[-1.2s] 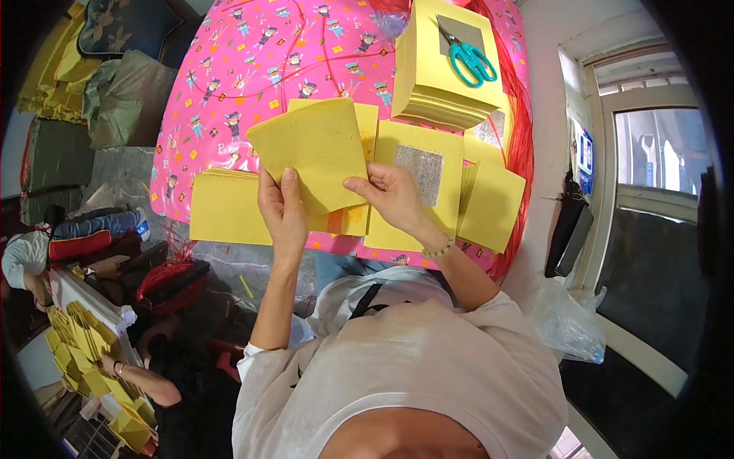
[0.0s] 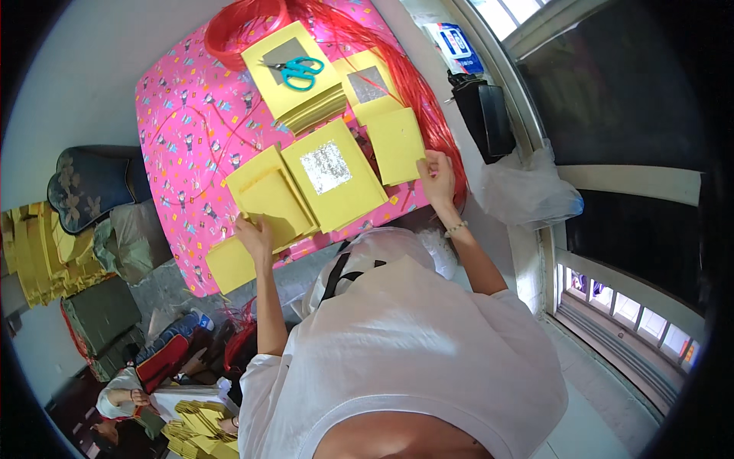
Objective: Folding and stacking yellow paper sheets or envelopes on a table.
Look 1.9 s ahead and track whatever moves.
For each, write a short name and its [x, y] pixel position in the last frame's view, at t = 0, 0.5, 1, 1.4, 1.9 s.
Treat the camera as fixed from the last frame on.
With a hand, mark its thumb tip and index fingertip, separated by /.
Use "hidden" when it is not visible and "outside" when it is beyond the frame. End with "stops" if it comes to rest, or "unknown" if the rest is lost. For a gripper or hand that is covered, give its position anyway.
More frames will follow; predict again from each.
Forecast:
bundle of folded yellow papers: [397, 146] [399, 143] [399, 143] [397, 140] [351, 146]
left hand: [258, 217]/[242, 214] [384, 171]/[373, 144] [386, 171]/[370, 153] [391, 173]/[373, 154] [357, 166]/[327, 141]
right hand: [418, 163]/[428, 153] [411, 168]/[429, 154] [408, 171]/[420, 152] [404, 167]/[415, 150] [390, 172]/[393, 148]

